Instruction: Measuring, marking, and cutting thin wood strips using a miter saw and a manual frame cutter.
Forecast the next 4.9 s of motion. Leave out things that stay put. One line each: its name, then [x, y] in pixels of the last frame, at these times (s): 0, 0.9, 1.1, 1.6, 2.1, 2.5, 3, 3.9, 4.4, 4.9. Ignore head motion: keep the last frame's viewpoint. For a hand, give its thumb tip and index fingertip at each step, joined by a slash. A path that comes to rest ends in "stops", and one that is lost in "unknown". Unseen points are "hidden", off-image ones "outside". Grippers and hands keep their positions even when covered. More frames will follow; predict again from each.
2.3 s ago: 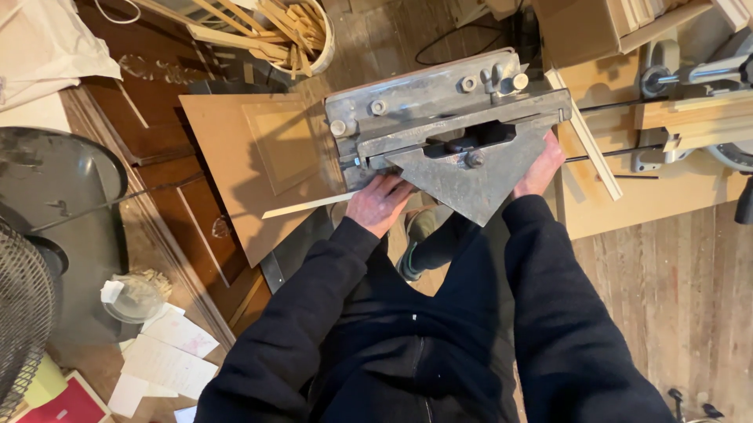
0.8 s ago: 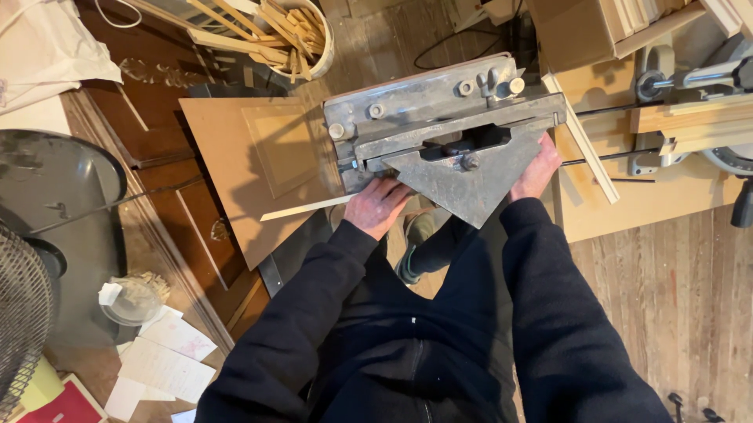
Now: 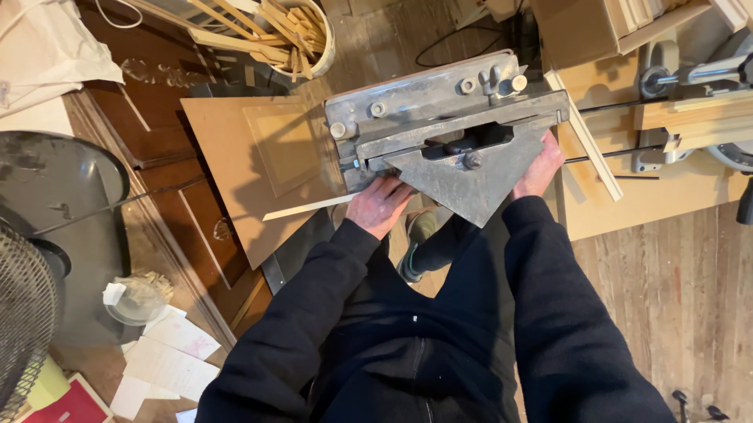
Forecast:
right hand: [535, 133]/[525, 136] [535, 133]/[527, 141] [538, 133]/[524, 135] [553, 136]/[528, 127] [552, 142]/[534, 133] [548, 137]/[526, 129] [555, 140]/[526, 129] [557, 143]/[535, 126] [531, 134]/[520, 137] [545, 143]/[534, 133]

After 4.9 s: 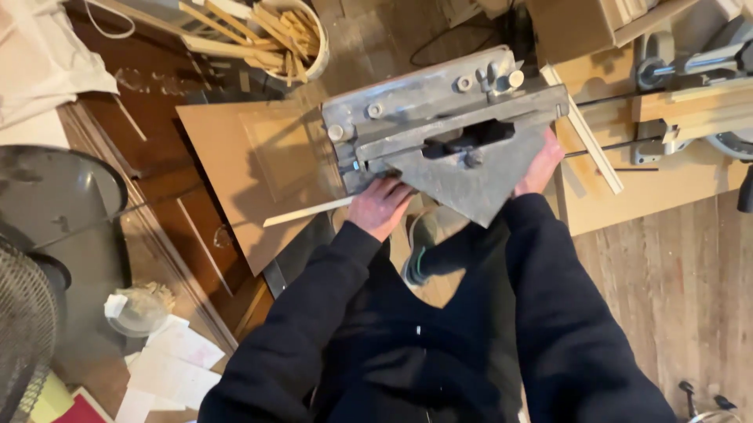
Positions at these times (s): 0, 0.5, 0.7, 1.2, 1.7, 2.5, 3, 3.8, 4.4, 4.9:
thin mitered wood strip: [337, 204] [337, 208] [336, 245] [366, 320] [441, 356] [492, 317] outside [648, 129] [576, 123] [707, 174]
thin mitered wood strip: [582, 128] [582, 128] [582, 128] [582, 128] [571, 128] outside outside [716, 145] [612, 160] outside
left hand: [409, 200]/[412, 187] [383, 217]/[393, 199] [381, 256]/[394, 241] [446, 337]/[475, 316] [495, 343]/[509, 335] outside/[631, 333] unknown
right hand: [550, 138]/[539, 129] [561, 134]/[542, 127] [561, 141]/[554, 143] [492, 327]/[494, 313] [583, 163]/[604, 148] outside [648, 284]/[724, 206] [565, 234]/[580, 181] [538, 250]/[578, 191] [670, 275]/[684, 242]

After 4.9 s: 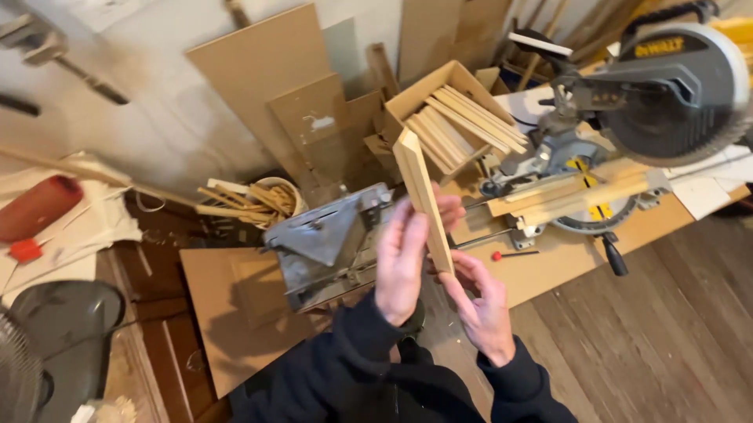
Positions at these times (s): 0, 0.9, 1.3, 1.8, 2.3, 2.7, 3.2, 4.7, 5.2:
thin mitered wood strip: [421, 206] [500, 105] [488, 104] stops
thin mitered wood strip: [431, 202] [524, 93] [606, 188] [590, 200] [605, 240] [598, 287] [586, 272] [521, 288] [622, 340]
longer thin wood strip: [582, 200] [582, 200] [582, 200] [582, 200] [571, 229] [565, 232] [532, 250] [453, 319] [455, 319]
left hand: [412, 216]/[425, 189] [453, 230]/[449, 215] [448, 272]/[453, 264] [441, 289]/[447, 284] [444, 290]/[450, 286] [488, 299]/[492, 277] [502, 345]/[526, 331] [419, 239]/[433, 226] [421, 239]/[434, 225]
right hand: [443, 276]/[444, 252] [539, 133]/[551, 125] [585, 225]/[589, 224] [543, 214]/[553, 227] [554, 239]/[554, 242] [536, 307]/[522, 297] [519, 323]/[505, 319] [525, 340]/[516, 329] [597, 303]/[566, 278]

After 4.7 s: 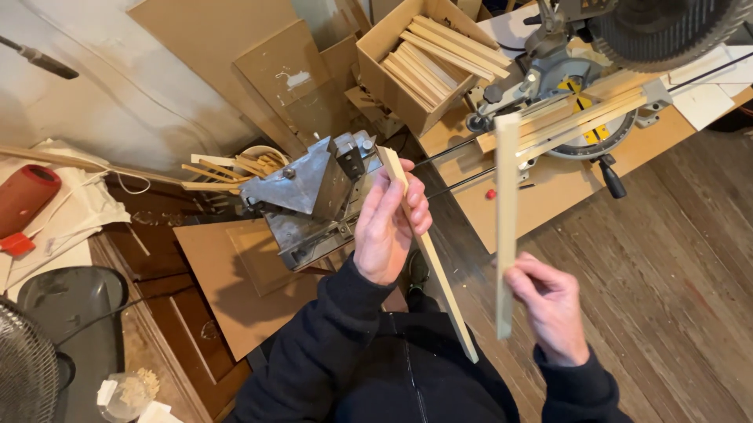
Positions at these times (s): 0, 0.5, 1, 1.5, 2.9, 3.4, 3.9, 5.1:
thin mitered wood strip: [506, 223] [605, 259] [455, 223] [430, 221] [425, 244] [423, 261] [421, 268] [411, 285]
longer thin wood strip: [428, 253] [452, 258] [487, 249] [495, 235] [215, 299] [181, 320] [183, 310] [157, 294]
left hand: [394, 181]/[408, 166] [395, 180]/[408, 166] [428, 211]/[422, 172] [396, 214]/[406, 184] [383, 230]/[404, 215] [385, 255]/[407, 245] [384, 260]/[408, 256] [381, 287]/[397, 270]
right hand: [514, 274]/[505, 265] [579, 227]/[548, 207] [462, 259]/[481, 245] [470, 267]/[501, 237] [450, 268]/[461, 256] [453, 272]/[461, 263] [459, 277]/[468, 268] [456, 288]/[467, 277]

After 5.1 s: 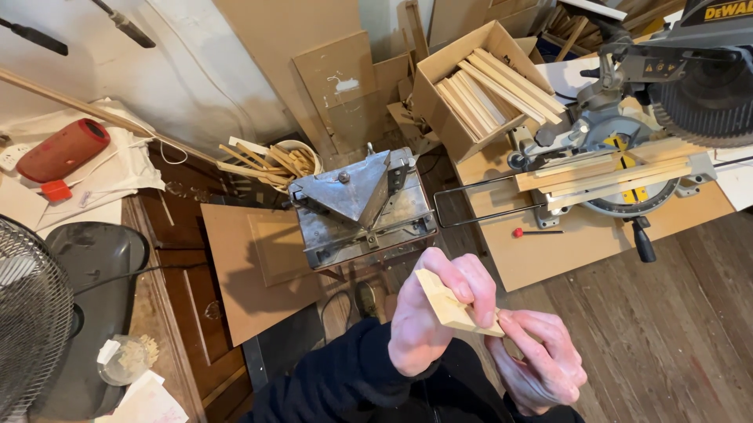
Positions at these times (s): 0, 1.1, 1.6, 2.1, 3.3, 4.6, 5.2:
thin mitered wood strip: [456, 311] [436, 327] [450, 308] [475, 292] [463, 304] [464, 308] [471, 299]
longer thin wood strip: [459, 303] [444, 311] [462, 290] [486, 276] [474, 288] [475, 291] [482, 283]
left hand: [444, 310]/[459, 295] [414, 353]/[438, 314] [429, 327]/[457, 249] [441, 279]/[423, 242] [414, 304]/[411, 265] [418, 315]/[405, 269] [432, 292]/[409, 261]
right hand: [489, 322]/[507, 313] [464, 362]/[486, 331] [486, 339]/[506, 319] [520, 319]/[531, 314] [508, 333]/[529, 316] [507, 332]/[528, 319] [514, 324]/[532, 317]

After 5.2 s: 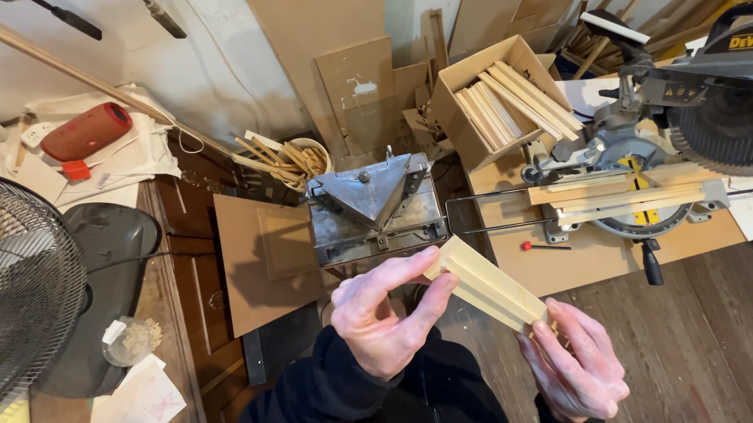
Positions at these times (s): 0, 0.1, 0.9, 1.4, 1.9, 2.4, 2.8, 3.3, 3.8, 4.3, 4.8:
thin mitered wood strip: [485, 294] [485, 294] [448, 279] [399, 246] [400, 239] [387, 236] [372, 245] [352, 227] [350, 222] [348, 220] [334, 215]
longer thin wood strip: [497, 278] [496, 279] [461, 263] [416, 238] [420, 233] [413, 234] [397, 238] [377, 224] [369, 219] [372, 221] [360, 209]
black pencil with red topper: [546, 247] [546, 247] [546, 247] [546, 247] [546, 247] [546, 247] [546, 247] [546, 247] [546, 247] [549, 248] [586, 348]
left hand: [450, 281]/[430, 248] [451, 281]/[430, 248] [477, 327]/[474, 239] [431, 273]/[433, 235] [397, 242]/[392, 213] [386, 239]/[382, 210] [378, 260]/[372, 213] [474, 310]/[477, 261] [453, 287]/[450, 257] [447, 266]/[442, 242] [462, 270]/[455, 238]
right hand: [522, 324]/[542, 317] [523, 323]/[542, 318] [495, 325]/[516, 307] [502, 325]/[523, 294] [530, 308]/[550, 291] [514, 333]/[533, 290] [516, 336]/[530, 303] [495, 322]/[505, 294] [530, 256]/[533, 239] [544, 243]/[554, 244] [548, 314]/[558, 300]

